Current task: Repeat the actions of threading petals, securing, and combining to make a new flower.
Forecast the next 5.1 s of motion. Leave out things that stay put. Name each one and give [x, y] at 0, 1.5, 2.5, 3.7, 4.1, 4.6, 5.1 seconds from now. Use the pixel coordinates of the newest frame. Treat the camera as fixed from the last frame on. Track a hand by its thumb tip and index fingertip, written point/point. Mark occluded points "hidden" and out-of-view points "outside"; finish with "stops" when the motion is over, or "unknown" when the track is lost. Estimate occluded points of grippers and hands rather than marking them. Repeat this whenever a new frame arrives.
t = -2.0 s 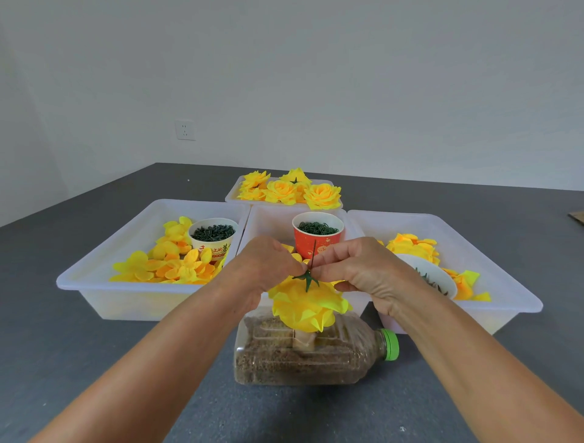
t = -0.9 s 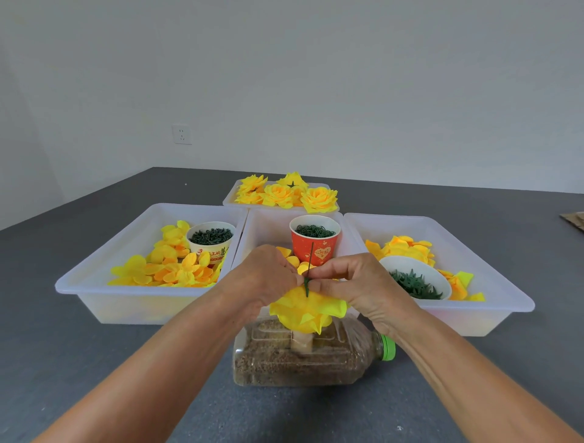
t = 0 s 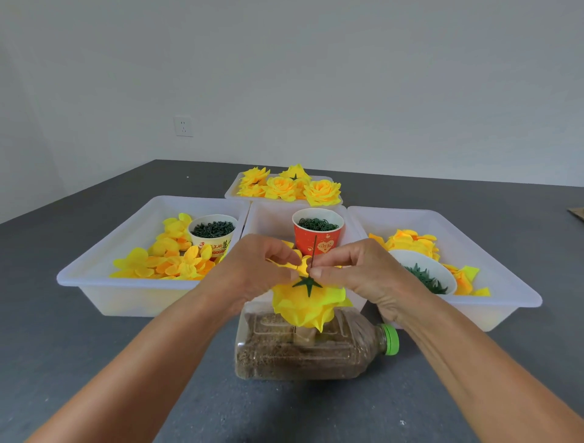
left hand: [301, 275]/[305, 263] [303, 278]/[307, 273] [305, 278]/[307, 270] [325, 300]/[309, 285] [310, 279]/[311, 268] [305, 287]/[302, 289] [313, 272]/[308, 268]
right hand: [308, 275]/[307, 270] [302, 282]/[307, 281] [307, 280]/[306, 279] [299, 281]/[305, 286] [309, 280]/[304, 280] [308, 288]/[309, 285] [306, 282]/[302, 277]

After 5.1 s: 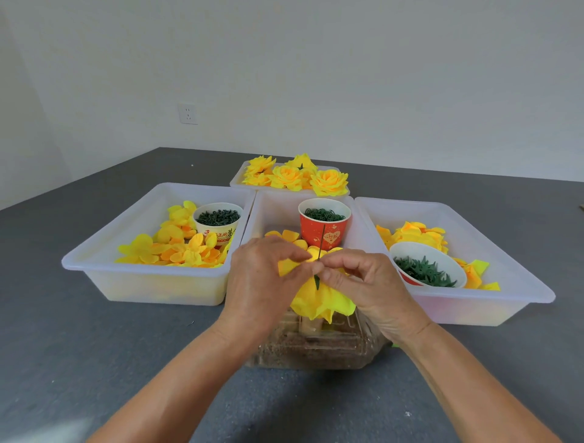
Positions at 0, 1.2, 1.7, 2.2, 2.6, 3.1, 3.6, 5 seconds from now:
yellow artificial rose: [320, 294] [312, 294] [304, 291] [304, 292] [310, 289] [313, 273] [313, 269] [333, 220]
left hand: [322, 261]/[316, 257] [326, 246]/[321, 253] [326, 242]/[321, 250] [324, 244]/[318, 252] [275, 235]/[286, 231] [320, 306]/[315, 311] [323, 307]/[311, 299] [323, 302]/[318, 292]
right hand: [314, 271]/[310, 266] [298, 263]/[310, 271] [307, 261]/[315, 275] [305, 260]/[312, 270] [308, 261]/[313, 271] [313, 245]/[321, 257] [314, 240]/[319, 250] [335, 185]/[339, 197]

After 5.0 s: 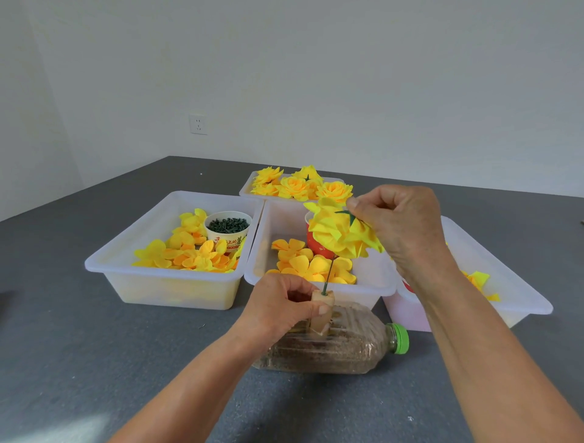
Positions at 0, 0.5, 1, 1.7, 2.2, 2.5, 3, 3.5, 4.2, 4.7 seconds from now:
yellow artificial rose: [341, 230] [361, 214] [370, 214] [361, 211] [336, 199] [334, 185] [332, 191] [318, 203] [321, 206] [319, 212]
left hand: [330, 308]/[325, 297] [327, 312]/[327, 296] [335, 303]/[328, 281] [354, 199]/[337, 199] [326, 191]/[316, 187] [312, 179]/[315, 181] [294, 183]/[292, 186] [301, 190]/[303, 198] [304, 207]/[305, 205] [299, 213]/[299, 215]
right hand: [343, 198]/[348, 209] [371, 190]/[376, 202] [372, 203]/[379, 207] [354, 216]/[345, 213] [339, 215]/[335, 210] [328, 207]/[329, 199] [327, 208]/[328, 203] [309, 217]/[312, 215] [318, 219]/[322, 219] [315, 223]/[317, 221]

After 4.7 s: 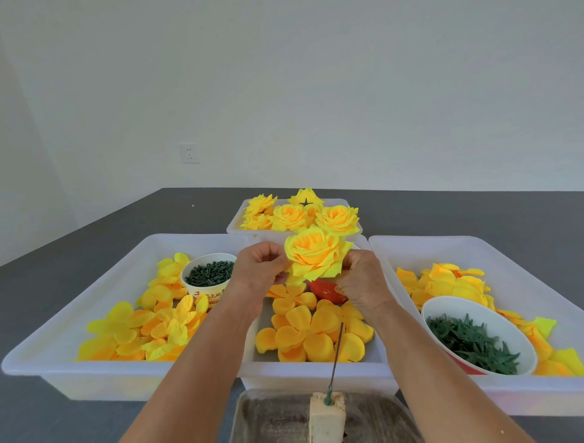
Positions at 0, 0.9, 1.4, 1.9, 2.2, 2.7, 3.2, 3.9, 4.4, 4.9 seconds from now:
yellow artificial rose: [317, 253] [329, 241] [321, 244] [309, 262] [324, 244] [319, 250] [315, 254] [317, 251] [326, 240] [318, 252]
left hand: [292, 257]/[291, 261] [291, 238]/[290, 257] [296, 252]/[293, 254] [279, 243]/[282, 251] [288, 241]/[290, 257] [298, 257]/[293, 261] [302, 270]/[302, 272] [290, 249]/[291, 242] [280, 234]/[287, 234] [289, 252]/[293, 256]
right hand: [313, 267]/[316, 264] [328, 250]/[330, 255] [317, 257]/[318, 256] [308, 281]/[307, 269] [319, 257]/[324, 253] [324, 259]/[323, 255] [324, 260]/[323, 256] [316, 268]/[313, 261] [315, 254]/[322, 255] [314, 266]/[318, 270]

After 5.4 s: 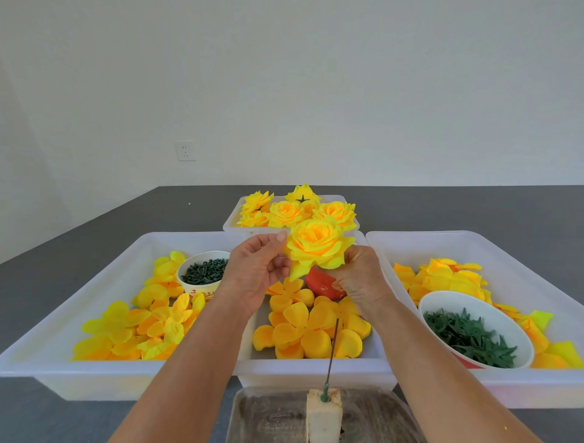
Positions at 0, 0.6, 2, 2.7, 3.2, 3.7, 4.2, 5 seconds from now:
yellow artificial rose: [318, 245] [315, 247] [310, 184] [305, 192] stops
left hand: [290, 239]/[289, 241] [277, 241]/[275, 231] [287, 259]/[287, 257] [288, 261]/[290, 259] [291, 258]/[292, 260] [289, 258]/[289, 261] [290, 267]/[294, 269] [311, 235]/[319, 242]
right hand: [311, 259]/[318, 260] [312, 259]/[312, 255] [315, 194]/[321, 194] [316, 204]/[321, 203] [320, 198]/[330, 189] [324, 194]/[323, 194] [304, 226]/[314, 236] [317, 235]/[334, 261]

